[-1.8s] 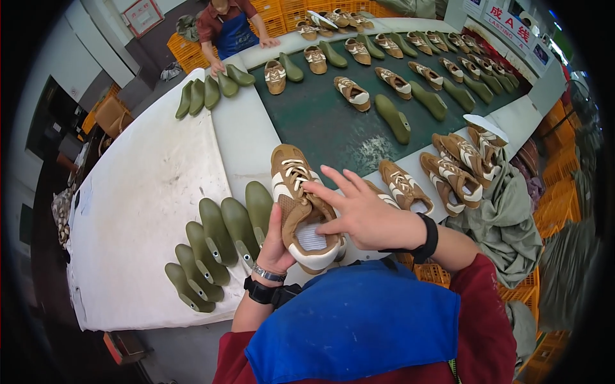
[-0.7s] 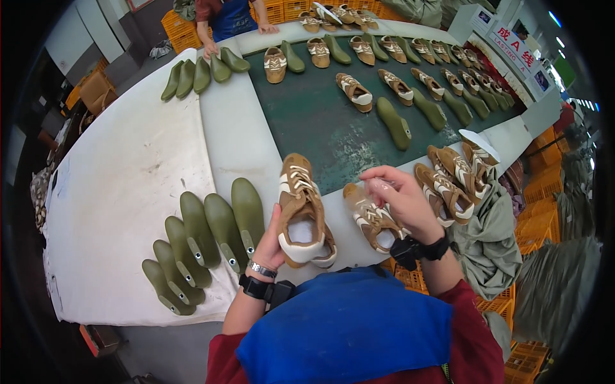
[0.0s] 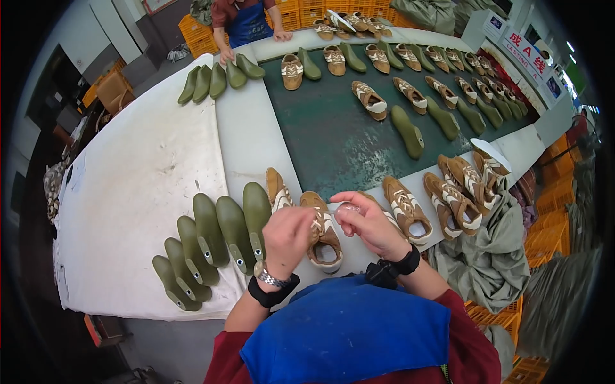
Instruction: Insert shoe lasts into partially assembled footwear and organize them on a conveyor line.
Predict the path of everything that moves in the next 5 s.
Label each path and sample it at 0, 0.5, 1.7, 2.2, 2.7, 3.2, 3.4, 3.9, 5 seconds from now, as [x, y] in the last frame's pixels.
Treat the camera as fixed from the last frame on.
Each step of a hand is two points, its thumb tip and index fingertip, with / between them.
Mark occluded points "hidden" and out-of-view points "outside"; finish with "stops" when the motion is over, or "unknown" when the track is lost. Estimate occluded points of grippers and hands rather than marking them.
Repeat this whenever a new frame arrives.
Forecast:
small piece of clear plastic film: [341, 210] [298, 215] hidden [341, 234] [332, 228] [322, 221] [322, 225] [330, 217] hidden
left hand: [316, 220]/[314, 210] [286, 213]/[292, 214] [337, 248]/[341, 239] [335, 244]/[329, 240] [336, 234]/[341, 226] [315, 217]/[317, 206] [311, 221]/[313, 207] [344, 218]/[344, 208] [332, 223]/[335, 214]
right hand: [341, 213]/[331, 204] [355, 216]/[338, 191] [333, 244]/[326, 205] [337, 244]/[327, 214] [339, 219]/[333, 198] [346, 213]/[334, 200] [350, 207]/[328, 203] [346, 202]/[328, 190] [336, 207]/[314, 200]

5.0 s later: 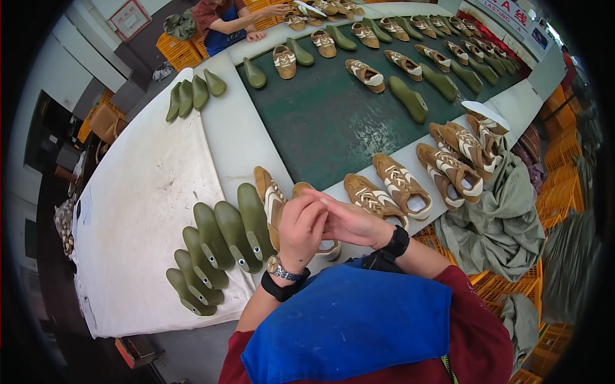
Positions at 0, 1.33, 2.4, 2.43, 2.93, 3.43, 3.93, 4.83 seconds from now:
small piece of clear plastic film: hidden hidden hidden hidden hidden [290, 190] [300, 197] [235, 230]
left hand: [323, 213]/[323, 204] [316, 222]/[316, 216] [308, 211]/[315, 202] [308, 211]/[315, 202] [304, 205]/[312, 204] [278, 193]/[285, 184] [284, 201]/[286, 186] [230, 224]/[232, 220]
right hand: [325, 196]/[303, 192] [315, 207]/[296, 197] [308, 201]/[320, 165] [308, 202]/[319, 165] [306, 201]/[302, 173] [302, 208]/[291, 187] [307, 192]/[305, 187] [291, 211]/[289, 209]

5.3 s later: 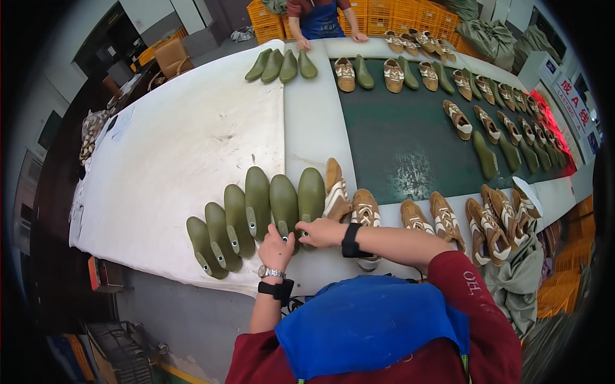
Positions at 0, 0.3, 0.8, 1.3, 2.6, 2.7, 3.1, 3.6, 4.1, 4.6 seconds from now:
brown sneaker with white stripes: [335, 190] [335, 190] [335, 190] [335, 190] [335, 190] [335, 190] [335, 190] [335, 190] [323, 186] [353, 221]
brown sneaker with white stripes: [365, 216] [365, 216] [365, 216] [365, 216] [380, 211] [390, 170] [370, 125] [383, 124] stops
brown sneaker with white stripes: [416, 219] [416, 219] [416, 219] [416, 219] [416, 219] [416, 219] [416, 219] [416, 219] [416, 223] [387, 219]
brown sneaker with white stripes: [446, 221] [446, 221] [446, 221] [446, 221] [457, 194] [459, 166] [433, 135] [427, 118] stops
green plastic shoe last: [310, 202] [319, 201] [466, 137] [459, 132] [459, 139] stops
green plastic shoe last: [283, 206] [281, 211] [388, 128] [401, 130] [410, 136] stops
left hand: [292, 234]/[273, 227] [276, 226]/[263, 226] [358, 130]/[357, 139] [399, 154]/[386, 134] [378, 248]/[374, 236] [384, 214]/[382, 202] [375, 148]/[372, 140] [341, 123]/[341, 120] [330, 219]/[314, 214] [356, 250]/[341, 260]
right hand: [302, 241]/[299, 228] [304, 227]/[306, 225] [444, 146]/[444, 146] [455, 158]/[453, 158] [456, 225]/[459, 214] [457, 195]/[460, 185] [436, 146]/[433, 141] [420, 164]/[415, 154] [425, 265]/[427, 254] [388, 259]/[391, 254]

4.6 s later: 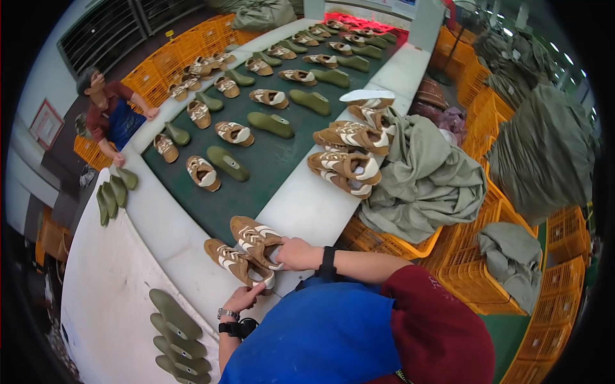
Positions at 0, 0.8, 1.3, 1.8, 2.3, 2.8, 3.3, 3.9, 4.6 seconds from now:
brown sneaker with white stripes: [238, 265] [228, 275] stops
green plastic shoe last: [175, 313] [175, 313] [170, 307] [182, 277] [188, 275] [189, 278] [200, 211] [199, 223] [208, 220]
green plastic shoe last: [176, 336] [176, 336] [174, 329] [192, 308] [190, 303] [192, 302] [194, 302] [195, 304] [205, 284]
left hand: [260, 283]/[261, 296] [184, 354]/[177, 353] [193, 335]/[174, 337] [206, 316]/[189, 316] [210, 312]/[186, 303] [215, 313]/[188, 307] [219, 313]/[193, 309] [215, 315]/[188, 310] [215, 317]/[192, 307]
right hand: [287, 267]/[286, 261] [208, 324]/[200, 324] [188, 327]/[184, 324] [198, 305]/[193, 301] [208, 306]/[201, 301] [206, 294]/[201, 289] [212, 223]/[209, 218] [220, 234]/[205, 226] [306, 264]/[295, 254]

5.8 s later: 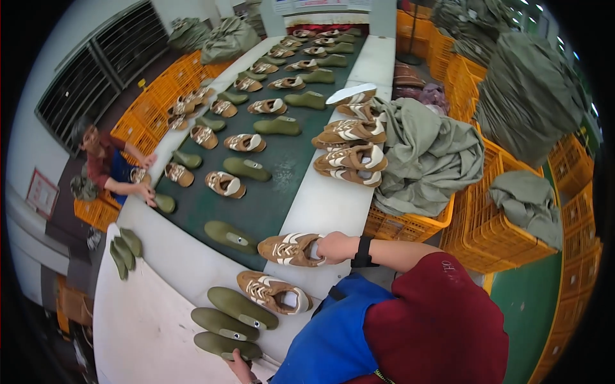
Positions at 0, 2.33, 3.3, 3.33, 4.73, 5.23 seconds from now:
brown sneaker with white stripes: [293, 250] [208, 235] [200, 220] stops
green plastic shoe last: [227, 346] [216, 340] stops
left hand: [234, 351]/[235, 349] [233, 365]/[227, 360] [256, 338]/[277, 344] [255, 340]/[276, 343] [232, 338]/[221, 336] [231, 339]/[223, 336]
right hand: [330, 257]/[328, 256] [208, 238]/[206, 233] [264, 336]/[253, 336] [263, 332]/[253, 333] [308, 237]/[301, 224] [301, 237]/[295, 225]

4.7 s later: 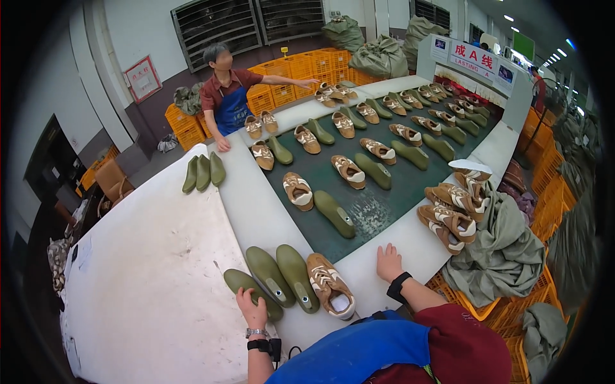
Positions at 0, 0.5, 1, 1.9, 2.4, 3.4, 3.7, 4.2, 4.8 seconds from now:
brown sneaker with white stripes: [348, 171] [348, 171] [348, 171] [348, 171] [348, 171] [353, 168] [351, 169] [393, 162] [393, 162]
left hand: [260, 299]/[253, 291] [258, 299]/[253, 292] [279, 283]/[265, 273] [356, 265]/[343, 259] [353, 270]/[340, 263] [352, 268]/[340, 263] [350, 267]/[338, 262] [350, 246]/[348, 241] [398, 257]/[396, 256]
right hand: [381, 261]/[382, 248] [375, 258]/[377, 246] [372, 260]/[370, 250] [382, 162]/[380, 164] [366, 161]/[363, 162] [355, 177]/[355, 176] [354, 171]/[353, 171] [364, 231]/[360, 232] [470, 128]/[466, 127]

